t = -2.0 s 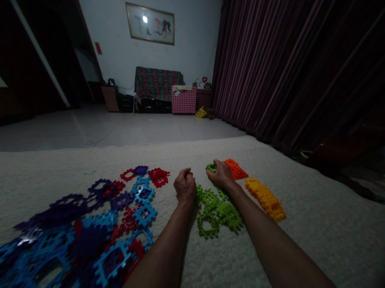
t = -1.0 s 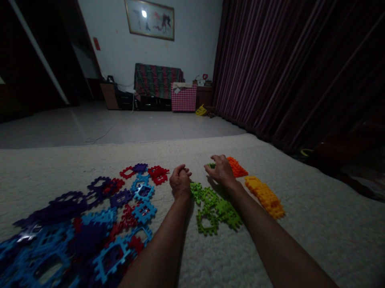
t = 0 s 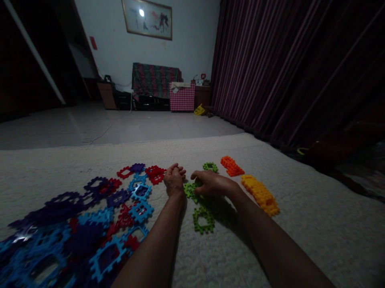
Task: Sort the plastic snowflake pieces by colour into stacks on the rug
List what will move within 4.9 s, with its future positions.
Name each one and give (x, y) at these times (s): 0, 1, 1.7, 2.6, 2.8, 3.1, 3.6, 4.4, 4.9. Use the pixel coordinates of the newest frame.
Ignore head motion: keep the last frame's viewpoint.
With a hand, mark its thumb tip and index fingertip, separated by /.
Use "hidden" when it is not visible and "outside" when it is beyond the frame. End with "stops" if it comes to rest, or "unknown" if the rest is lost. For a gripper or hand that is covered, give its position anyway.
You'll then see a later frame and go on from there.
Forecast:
green lattice snowflake piece: (192, 190) (195, 178) (197, 169) (195, 171) (184, 170) (183, 171) (195, 179) (198, 168) (209, 165)
green snowflake piece: hidden hidden hidden (183, 170) (175, 168) (172, 169) (175, 170) (176, 170) (181, 170)
left hand: (178, 168)/(177, 164) (179, 168)/(179, 164) (181, 166)/(182, 165) (192, 173)/(196, 172) (175, 170)/(173, 163) (170, 172)/(165, 164) (172, 172)/(168, 163) (173, 171)/(169, 162) unknown
right hand: (197, 192)/(190, 181) (197, 172)/(193, 170) (193, 173)/(193, 164) (195, 162)/(195, 165) (199, 164)/(195, 163) (185, 178)/(183, 168) (199, 172)/(193, 173) (196, 171)/(199, 165) (208, 165)/(212, 161)

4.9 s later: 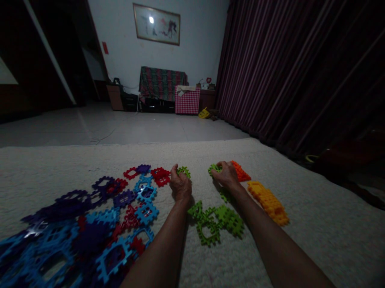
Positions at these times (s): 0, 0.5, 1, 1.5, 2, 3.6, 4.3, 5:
green snowflake piece: (186, 173) (192, 174) (197, 175) (190, 172) (211, 160) (215, 167) stops
green snowflake piece: (225, 196) (225, 196) (225, 196) (225, 196) (225, 196) (226, 180) (221, 174) (219, 174)
right hand: (214, 170)/(217, 165) (211, 174)/(217, 163) (209, 168)/(205, 162) (191, 178)/(190, 175) (207, 164)/(209, 160) (220, 181)/(225, 172) (215, 177)/(223, 167) (211, 178)/(224, 164)

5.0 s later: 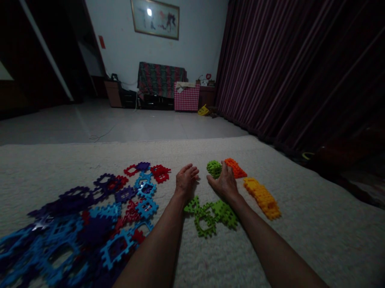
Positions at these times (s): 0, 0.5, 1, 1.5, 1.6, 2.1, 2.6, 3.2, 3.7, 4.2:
green snowflake ring piece: (205, 225) (205, 225) (205, 225) (205, 225) (205, 225) (205, 225) (205, 225) (208, 204) (206, 199) (206, 199)
green snowflake piece: (192, 206) (192, 206) (192, 206) (192, 206) (192, 206) (192, 206) (192, 206) (203, 200) (204, 194) hidden
solid green snowflake piece: (221, 210) (221, 210) (221, 210) (221, 210) (221, 210) (221, 210) (218, 209) (217, 203) (217, 194) (215, 195)
green snowflake piece: (230, 220) (230, 220) (230, 220) (230, 220) (230, 220) (230, 220) (228, 216) (225, 211) (227, 199) (227, 186)
right hand: (209, 175)/(221, 161) (210, 172)/(221, 160) (211, 171)/(220, 160) (209, 172)/(220, 160) (211, 173)/(221, 160) (215, 176)/(223, 162) (221, 220)/(217, 195) (221, 211)/(216, 194) (222, 204)/(222, 185) (227, 193)/(227, 177)

